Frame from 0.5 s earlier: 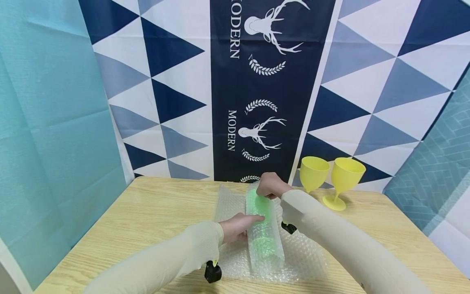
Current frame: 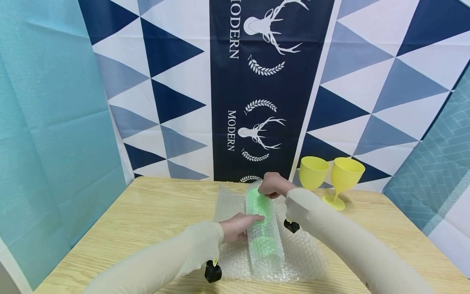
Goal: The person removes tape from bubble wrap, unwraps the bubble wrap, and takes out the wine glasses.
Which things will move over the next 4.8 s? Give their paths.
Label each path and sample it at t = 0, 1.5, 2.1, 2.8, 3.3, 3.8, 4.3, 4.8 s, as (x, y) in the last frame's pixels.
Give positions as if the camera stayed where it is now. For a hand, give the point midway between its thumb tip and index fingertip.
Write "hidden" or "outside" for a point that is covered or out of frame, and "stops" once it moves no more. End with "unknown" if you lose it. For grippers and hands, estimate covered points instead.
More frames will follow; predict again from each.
piece of clear tape: (259, 193) (257, 195) (268, 194) (300, 205) (304, 210) hidden hidden hidden
right hand: (273, 191) (267, 196) (281, 194) (306, 203) (311, 208) (295, 213) (286, 236) (292, 244)

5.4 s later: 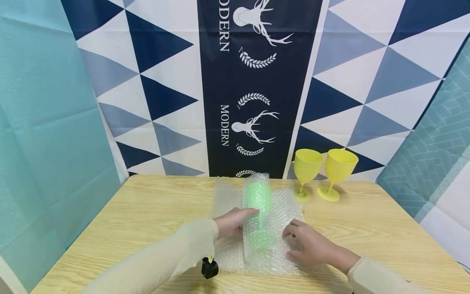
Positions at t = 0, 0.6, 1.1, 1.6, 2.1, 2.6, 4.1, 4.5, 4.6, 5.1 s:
left hand: (261, 212) (265, 196) (273, 210) (253, 224) (248, 235) (238, 236) (231, 238) stops

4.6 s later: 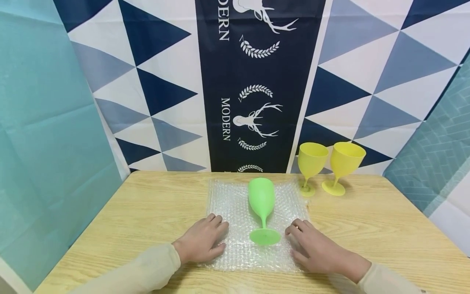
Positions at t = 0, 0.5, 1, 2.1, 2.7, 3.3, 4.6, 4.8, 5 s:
green plastic wine glass: (262, 208) (262, 208) (262, 208) (252, 210) (249, 209) (244, 208) (252, 207) (255, 207) (257, 207)
right hand: (296, 243) (297, 244) (296, 244) (274, 194) (266, 187) (258, 184) (265, 185) (269, 184) (271, 184)

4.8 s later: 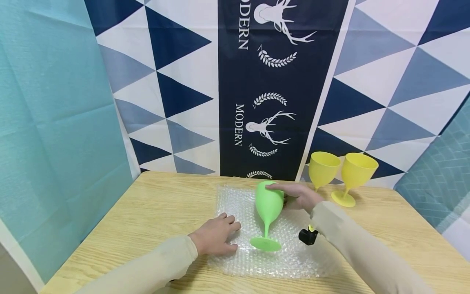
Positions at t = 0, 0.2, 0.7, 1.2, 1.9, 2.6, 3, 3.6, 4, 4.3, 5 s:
green plastic wine glass: (269, 212) (271, 212) (276, 214) (278, 217) (274, 226) (292, 230) (311, 223) (338, 203) (353, 196) (357, 197) (352, 196)
right hand: (279, 190) (281, 190) (287, 191) (287, 194) (284, 199) (303, 197) (323, 192) (352, 175) (368, 172) (373, 177) (369, 179)

